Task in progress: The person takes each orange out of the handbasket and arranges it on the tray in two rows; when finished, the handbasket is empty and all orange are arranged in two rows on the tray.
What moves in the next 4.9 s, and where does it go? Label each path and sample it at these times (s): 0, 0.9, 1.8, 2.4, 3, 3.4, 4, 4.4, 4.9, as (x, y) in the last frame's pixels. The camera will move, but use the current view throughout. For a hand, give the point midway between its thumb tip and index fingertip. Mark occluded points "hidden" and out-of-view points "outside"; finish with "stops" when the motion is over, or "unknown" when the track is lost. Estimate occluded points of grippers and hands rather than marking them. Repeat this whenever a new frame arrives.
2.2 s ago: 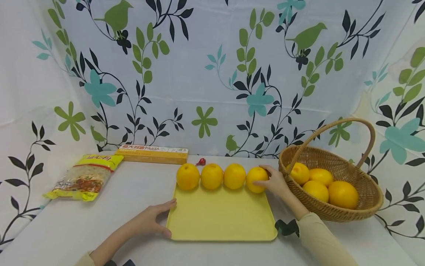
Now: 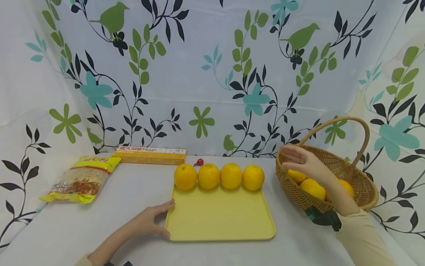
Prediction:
orange: (297, 174) (297, 174) (297, 174) (295, 171) (297, 171) (298, 163) (312, 155) (316, 156) (270, 169)
right hand: (278, 156) (301, 141) (292, 155) (287, 172) (289, 166) (292, 156) (311, 145) (316, 148) (269, 161)

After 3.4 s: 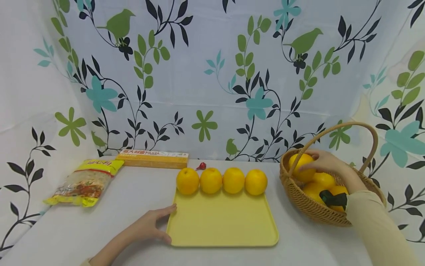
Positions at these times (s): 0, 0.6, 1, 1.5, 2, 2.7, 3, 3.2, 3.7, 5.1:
orange: (302, 167) (317, 159) (321, 160) (274, 172) (237, 181) (192, 202) (187, 210) (186, 215) (186, 220) (182, 223)
right hand: (296, 160) (315, 149) (321, 152) (272, 165) (233, 174) (189, 195) (183, 202) (182, 207) (181, 212) (180, 216)

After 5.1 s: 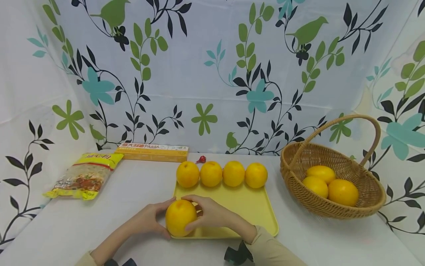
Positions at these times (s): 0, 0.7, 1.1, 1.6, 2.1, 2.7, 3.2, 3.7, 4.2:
right hand: (180, 210) (180, 211) (181, 210) (179, 211) (178, 210) (183, 204) (211, 179) (271, 154) (313, 139)

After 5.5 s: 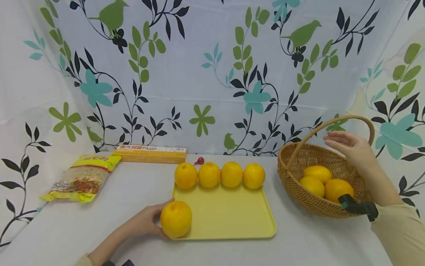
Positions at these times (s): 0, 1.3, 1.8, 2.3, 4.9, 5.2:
orange: (318, 175) (318, 175) (318, 175) (318, 175) (318, 168) (317, 164)
right hand: (322, 138) (315, 141) (310, 145) (309, 149) (314, 166) (313, 160)

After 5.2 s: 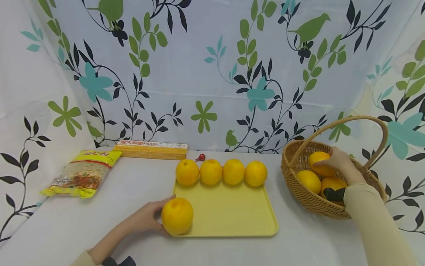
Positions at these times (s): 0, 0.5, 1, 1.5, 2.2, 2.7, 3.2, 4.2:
orange: (322, 164) (320, 158) (319, 151) (314, 156) (293, 167) (261, 179) (242, 189) (219, 212)

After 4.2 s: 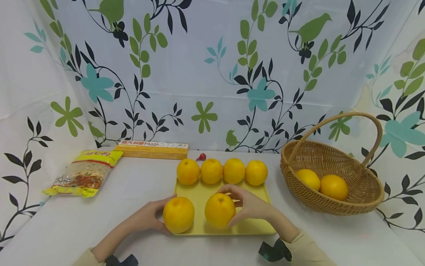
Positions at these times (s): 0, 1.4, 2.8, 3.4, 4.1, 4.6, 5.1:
orange: (220, 211) (215, 215) stops
right hand: (219, 206) (214, 210) (210, 212) stops

